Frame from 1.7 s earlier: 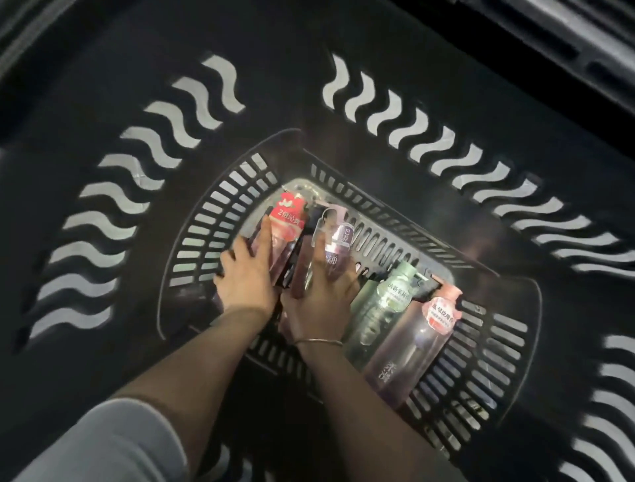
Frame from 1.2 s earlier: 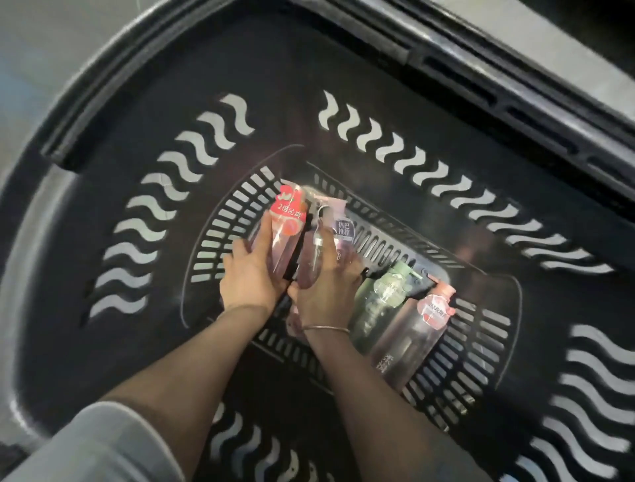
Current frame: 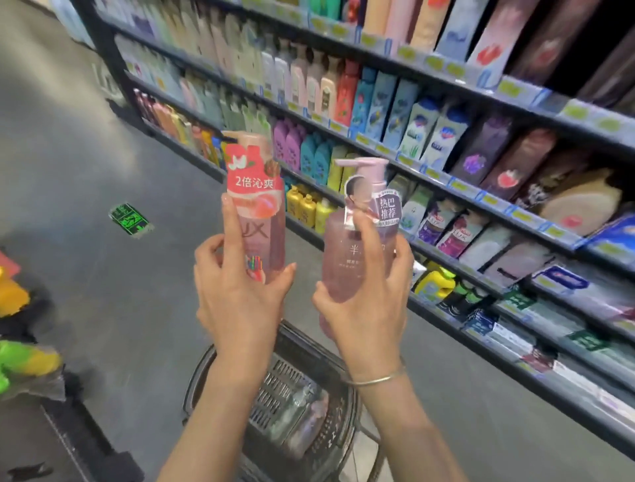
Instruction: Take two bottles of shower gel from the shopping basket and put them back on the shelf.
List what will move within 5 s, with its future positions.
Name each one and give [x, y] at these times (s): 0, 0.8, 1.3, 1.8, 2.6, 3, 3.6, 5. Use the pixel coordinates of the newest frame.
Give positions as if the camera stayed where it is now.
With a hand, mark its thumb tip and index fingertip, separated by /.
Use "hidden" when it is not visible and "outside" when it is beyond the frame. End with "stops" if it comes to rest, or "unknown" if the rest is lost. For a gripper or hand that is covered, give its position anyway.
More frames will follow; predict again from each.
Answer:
LUX peach shower gel bottle with red tag: [255, 219] outside outside outside outside [579, 16] [567, 24] [560, 32]
pink shower gel bottle with pale pink pump: [355, 248] outside outside outside outside outside outside outside

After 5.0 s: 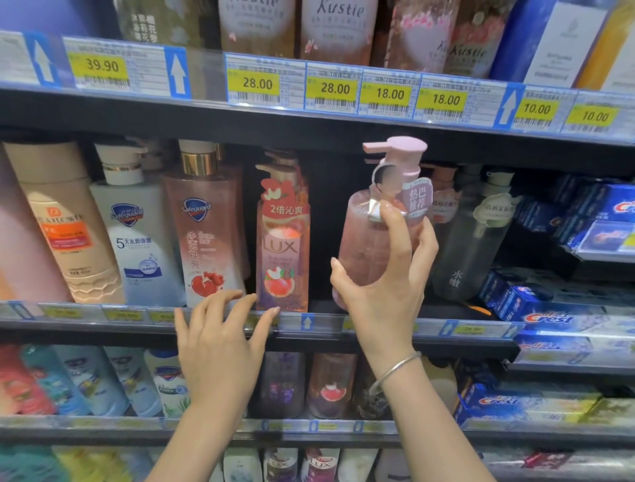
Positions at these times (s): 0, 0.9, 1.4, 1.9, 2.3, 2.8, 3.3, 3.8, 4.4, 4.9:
pink shower gel bottle with pale pink pump: [375, 234] [364, 251] [361, 246] [353, 250] stops
left hand: [270, 311]/[249, 302] [271, 321]/[252, 312] [267, 321]/[251, 310] [301, 246]/[287, 228] [539, 204]/[509, 182] unknown
right hand: [334, 260]/[384, 210] [331, 296]/[366, 240] [333, 295]/[359, 239] [365, 261]/[393, 199] [602, 230]/outside unknown

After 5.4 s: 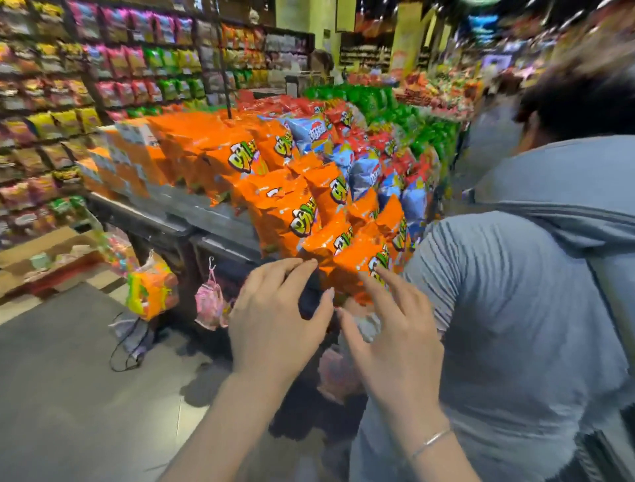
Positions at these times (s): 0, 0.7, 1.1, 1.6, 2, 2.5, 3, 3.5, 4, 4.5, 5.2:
green shower gel pump bottle: hidden hidden outside outside outside outside outside outside outside [512, 476] [539, 431]
pink shower gel bottle with coral pump: hidden hidden outside outside outside outside outside outside outside outside [571, 460]
left hand: [325, 288]/[312, 263] [469, 297]/[465, 271] outside outside outside outside [563, 457]/[569, 440] outside/[532, 467] outside/[527, 469] outside/[522, 458] [542, 444]/[547, 413]
right hand: [345, 307]/[362, 273] [510, 321]/[548, 302] outside outside outside outside [570, 466]/[590, 478] outside outside outside [541, 449]/[576, 449]

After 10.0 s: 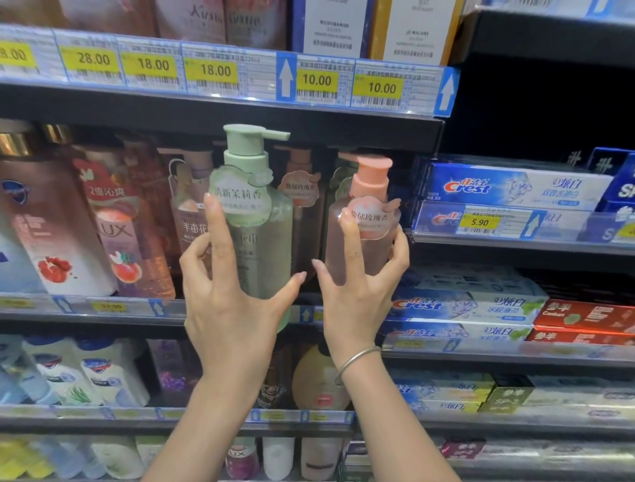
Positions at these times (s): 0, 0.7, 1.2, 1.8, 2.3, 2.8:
green shower gel pump bottle: [252, 231] [254, 234] [273, 211] [283, 231] [282, 230] [289, 230]
left hand: [301, 277]/[212, 198] [301, 281]/[213, 203] [313, 255]/[232, 182] [316, 264]/[255, 203] [308, 285]/[266, 220] [313, 286]/[275, 221]
right hand: [320, 262]/[348, 216] [329, 278]/[352, 231] [340, 303]/[364, 264] [339, 302]/[372, 264] stops

